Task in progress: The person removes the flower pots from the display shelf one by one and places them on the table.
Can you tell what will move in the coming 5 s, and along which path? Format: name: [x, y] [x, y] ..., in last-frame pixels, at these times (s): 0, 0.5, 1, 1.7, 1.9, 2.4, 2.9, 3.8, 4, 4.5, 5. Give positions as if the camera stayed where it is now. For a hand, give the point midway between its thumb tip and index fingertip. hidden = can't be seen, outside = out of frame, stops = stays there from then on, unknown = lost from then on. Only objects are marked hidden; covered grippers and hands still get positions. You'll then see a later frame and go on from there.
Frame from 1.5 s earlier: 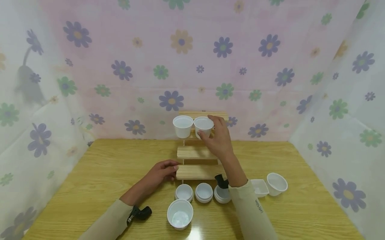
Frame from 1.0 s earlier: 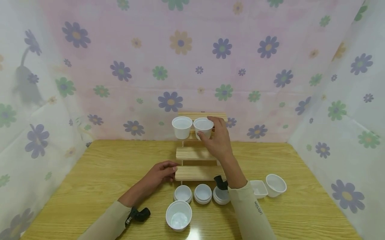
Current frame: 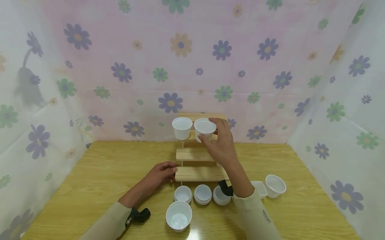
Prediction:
round white plastic pot: [205, 129] [204, 134] [203, 141] [203, 148] [204, 151] [205, 158] [205, 166] [207, 181] [207, 185] [208, 195] [207, 202]
right hand: [200, 128] [198, 134] [197, 141] [198, 149] [198, 151] [199, 158] [199, 167] [200, 180] [201, 183] [202, 194] [199, 203]

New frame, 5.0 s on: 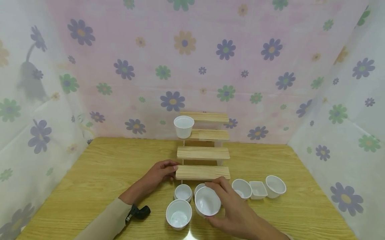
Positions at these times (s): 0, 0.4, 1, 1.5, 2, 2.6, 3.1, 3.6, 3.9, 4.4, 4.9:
round white plastic pot: [208, 201] [206, 208] [206, 214] stops
right hand: [200, 202] [199, 209] [200, 214] [198, 215] [196, 217] [198, 204] [198, 191] [198, 178] [199, 174] [198, 164] [196, 155]

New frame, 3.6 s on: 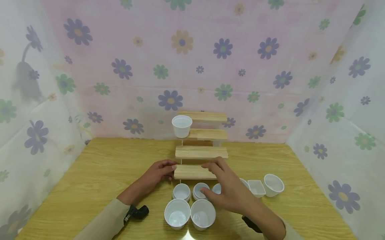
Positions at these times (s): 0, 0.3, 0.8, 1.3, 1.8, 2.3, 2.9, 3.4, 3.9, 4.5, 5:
right hand: [197, 177] [198, 173] [196, 163] [194, 154] [192, 143] [190, 135] [186, 130] [182, 127] [180, 125] [178, 123] [176, 124]

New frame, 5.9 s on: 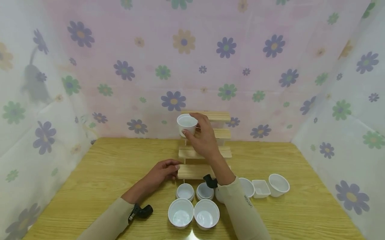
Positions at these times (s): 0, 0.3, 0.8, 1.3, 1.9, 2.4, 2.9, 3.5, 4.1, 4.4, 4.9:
round white plastic pot: [187, 125] [189, 125] [193, 128] [196, 132] [201, 136] [204, 142] [206, 145] [210, 153] [215, 160] [217, 164] [224, 173]
right hand: [182, 123] [183, 123] [187, 126] [191, 130] [194, 136] [198, 143] [200, 146] [204, 154] [209, 159] [212, 163] [217, 170]

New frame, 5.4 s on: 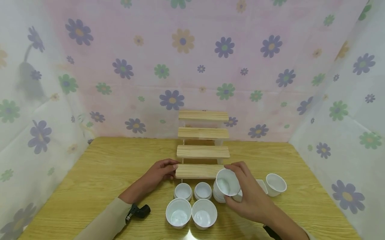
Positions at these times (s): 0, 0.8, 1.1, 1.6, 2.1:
round white plastic pot: [227, 183] [232, 201] [232, 206] [230, 210] [230, 212]
right hand: [220, 181] [225, 201] [225, 206] [222, 209] [222, 211]

